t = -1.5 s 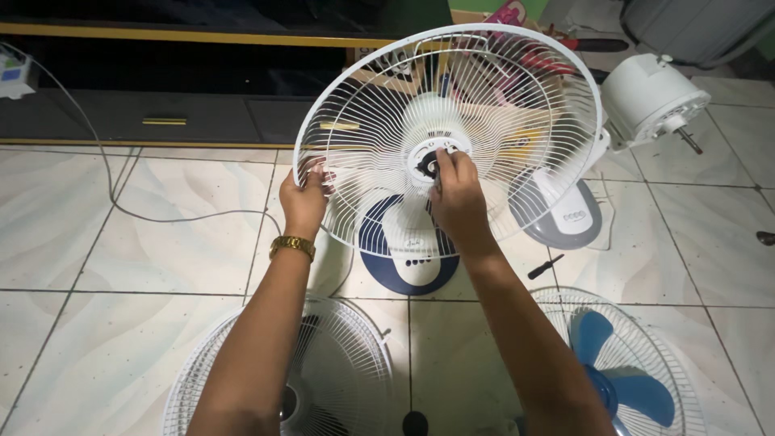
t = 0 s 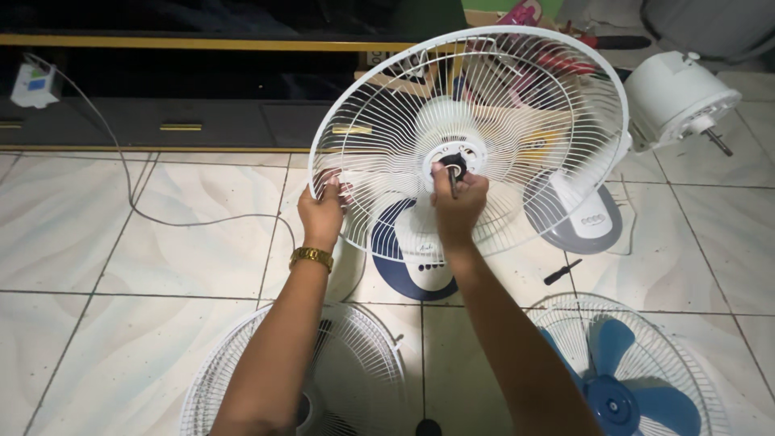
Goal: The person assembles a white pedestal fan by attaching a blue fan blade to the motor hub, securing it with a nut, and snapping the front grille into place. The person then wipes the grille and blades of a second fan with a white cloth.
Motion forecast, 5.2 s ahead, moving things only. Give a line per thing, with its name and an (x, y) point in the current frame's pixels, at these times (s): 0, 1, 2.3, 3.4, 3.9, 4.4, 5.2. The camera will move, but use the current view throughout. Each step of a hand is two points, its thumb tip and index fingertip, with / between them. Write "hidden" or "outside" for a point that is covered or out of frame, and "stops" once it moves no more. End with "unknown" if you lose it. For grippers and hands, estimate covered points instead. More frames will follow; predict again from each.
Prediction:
right hand: (437, 169)/(459, 174) (451, 181)/(445, 161) (434, 165)/(448, 186) (443, 178)/(463, 151) (437, 158)/(457, 176) (480, 190)/(480, 169) (481, 164)/(464, 184)

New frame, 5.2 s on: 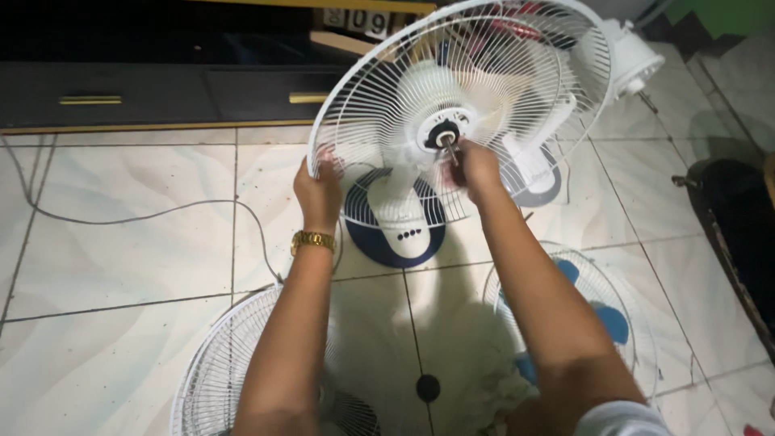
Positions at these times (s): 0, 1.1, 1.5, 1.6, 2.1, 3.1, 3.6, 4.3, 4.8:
white wire rear fan grille: (460, 114) (440, 145) (466, 138) (468, 136) (451, 127) (447, 122) (451, 119) (472, 229) (472, 229)
black grille lock ring: (443, 136) (449, 140) (455, 145) (455, 145) (453, 137) (453, 132) (455, 130) (440, 157) (440, 157)
left hand: (326, 154)/(330, 150) (332, 161)/(339, 153) (336, 159)/(340, 152) (338, 160)/(343, 154) (337, 159)/(341, 151) (341, 160)/(346, 153) (343, 157)/(348, 148) (344, 197)/(300, 172) (406, 312)/(403, 307)
right hand: (462, 136)/(443, 155) (459, 126)/(442, 146) (454, 136)/(477, 129) (440, 163)/(474, 143) (440, 143)/(470, 124) (442, 136)/(460, 133) (445, 130)/(466, 136) (490, 195)/(506, 184) (504, 360)/(507, 341)

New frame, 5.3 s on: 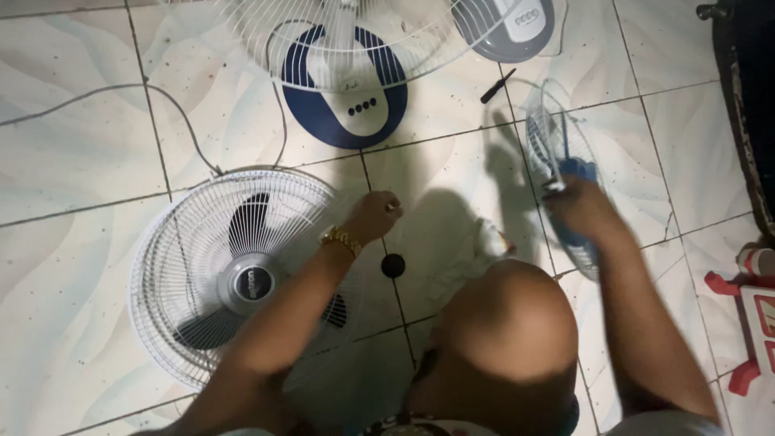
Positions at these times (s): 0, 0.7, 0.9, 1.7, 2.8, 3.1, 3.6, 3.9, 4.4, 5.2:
blue five-blade fan propeller: (576, 200) (496, 278) (437, 267) (444, 160) (465, 183) (410, 113) (390, 77) (398, 74) (388, 63) (381, 98)
white front grille with blue badge: (563, 184) (520, 208) (484, 190) (468, 215) (452, 222) (426, 214) (436, 232) stops
left hand: (402, 213)/(397, 209) (346, 185)/(361, 184) (316, 190)/(343, 187) (387, 214)/(380, 178) (376, 178)/(381, 166) (308, 136)/(315, 122) (330, 145)/(334, 136) (323, 132)/(327, 121) (319, 138)/(324, 119) (307, 122)/(307, 102)
right hand: (546, 201)/(547, 189) (643, 185)/(621, 153) (649, 164)/(629, 128) (561, 263)/(548, 260) (529, 209)/(527, 199) (513, 117)/(524, 101) (411, 90)/(456, 72) (430, 97)/(468, 67) (421, 90)/(455, 52) (422, 86)/(393, 62)

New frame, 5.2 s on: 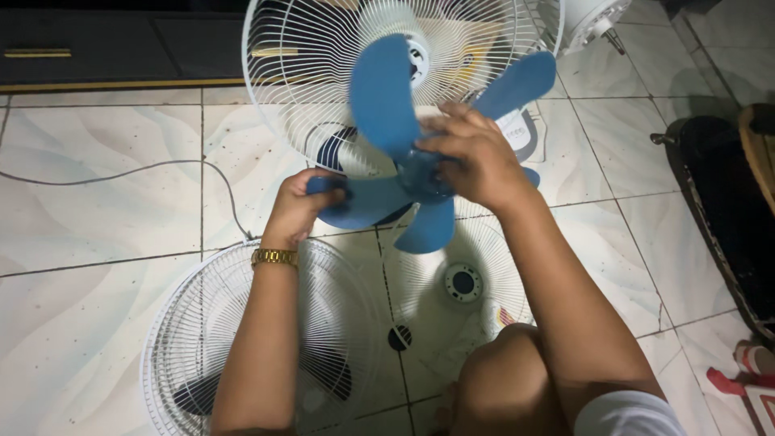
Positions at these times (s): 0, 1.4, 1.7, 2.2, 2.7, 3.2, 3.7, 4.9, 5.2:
blue five-blade fan propeller: (426, 170) (405, 121) (394, 121) (386, 111) (381, 99) (374, 99) (385, 108) (387, 102) (380, 111)
left hand: (340, 196)/(339, 180) (327, 187)/(320, 174) (329, 189)/(321, 177) (330, 186)/(322, 174) (331, 178)/(325, 167) (322, 171)/(307, 168) (396, 134)/(366, 73) (401, 139)/(353, 80) (397, 145)/(363, 89)
right hand: (444, 160)/(423, 144) (426, 140)/(447, 102) (400, 146)/(432, 96) (402, 125)/(421, 83) (401, 116)/(413, 73) (394, 112)/(403, 70) (406, 114)/(405, 84) (480, 115)/(475, 95) outside

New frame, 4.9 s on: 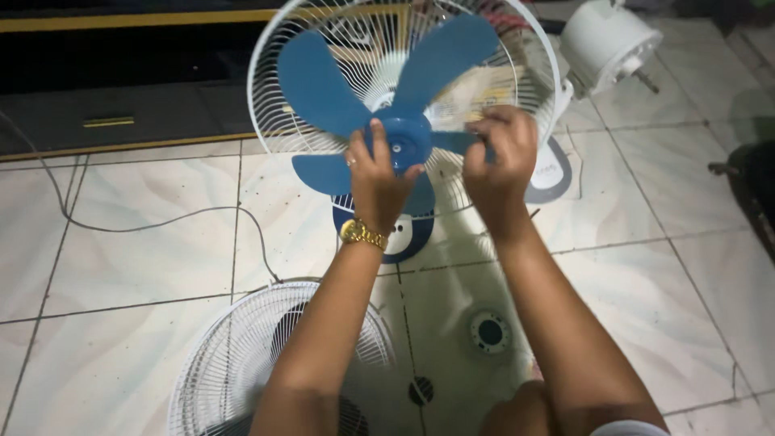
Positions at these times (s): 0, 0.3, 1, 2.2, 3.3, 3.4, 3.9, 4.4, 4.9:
white wire rear fan grille: (406, 91) (400, 104) (405, 114) (409, 105) stops
blue five-blade fan propeller: (397, 140) (387, 151) (397, 154) (397, 122) stops
round black blade cap nut: (420, 390) (420, 390) (420, 390) (420, 390) (363, 209) (369, 208) (387, 205) (392, 204) (403, 175)
left hand: (421, 174)/(374, 124) (417, 179)/(383, 132) (423, 188)/(377, 134) (419, 300)/(408, 284) (376, 221)/(357, 190) (379, 221)/(352, 186) (383, 215)/(361, 189) (385, 217)/(368, 189) (398, 185)/(386, 156)
right hand: (489, 148)/(480, 131) (415, 39)/outside (418, 20)/outside (401, 267)/(397, 265) (392, 210)/(380, 205) (403, 206)/(391, 199) (414, 200)/(399, 191) (414, 199)/(401, 191) (413, 177)/(399, 171)

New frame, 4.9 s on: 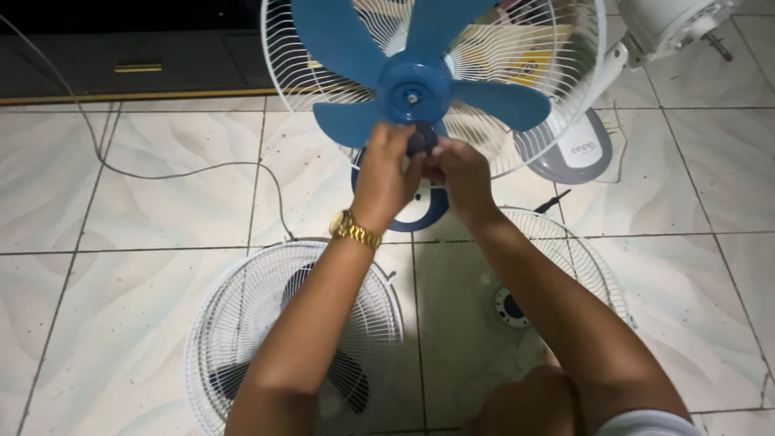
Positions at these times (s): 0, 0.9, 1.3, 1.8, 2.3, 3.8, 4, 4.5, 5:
blue five-blade fan propeller: (414, 90) (399, 92) (400, 90) (396, 94) (398, 96) (400, 97) (402, 96) (404, 96) (413, 92)
round black blade cap nut: (420, 139) (396, 104) (398, 103) (393, 106) (395, 108) (399, 107) (400, 107) (402, 107) (409, 102)
left hand: (421, 158)/(412, 125) (411, 107)/(385, 115) (402, 126)/(400, 105) (398, 130)/(395, 105) (397, 106)/(384, 123) (406, 122)/(390, 107) (413, 115)/(388, 117) (415, 115)/(389, 115) (424, 119)/(399, 124)
right hand: (440, 151)/(425, 145) (430, 160)/(431, 154) (431, 158)/(433, 152) (431, 161)/(431, 157) (431, 162)/(430, 158) (432, 163)/(431, 157) (434, 163)/(431, 157) (435, 164)/(431, 157) (445, 160)/(447, 151)

